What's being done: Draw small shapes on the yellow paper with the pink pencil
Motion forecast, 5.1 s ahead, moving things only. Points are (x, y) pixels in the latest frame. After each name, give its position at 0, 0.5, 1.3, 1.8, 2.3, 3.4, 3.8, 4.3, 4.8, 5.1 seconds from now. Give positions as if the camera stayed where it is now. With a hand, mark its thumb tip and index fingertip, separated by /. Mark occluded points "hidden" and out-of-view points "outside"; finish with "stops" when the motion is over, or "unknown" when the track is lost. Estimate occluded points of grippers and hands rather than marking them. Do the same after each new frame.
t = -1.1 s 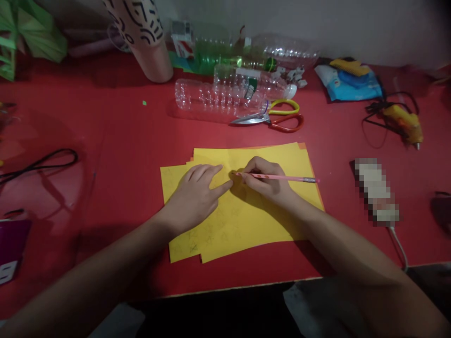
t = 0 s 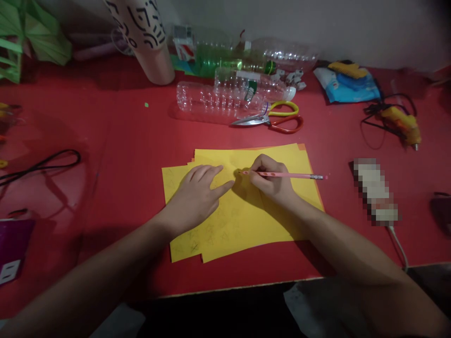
pink pencil: (285, 175) (287, 175) (282, 181) (280, 183) (294, 168) (282, 181) stops
left hand: (214, 192)/(232, 181) (214, 192)/(232, 182) (213, 193)/(231, 182) (212, 192)/(231, 182) (212, 192)/(231, 182) (223, 202)/(234, 191) stops
right hand: (248, 173)/(256, 176) (249, 172)/(257, 176) (245, 179)/(253, 182) (245, 182)/(251, 185) (252, 161)/(260, 167) (245, 182)/(250, 184) (244, 184)/(250, 187) (242, 180)/(251, 184) (243, 177)/(250, 181) (244, 177)/(250, 181)

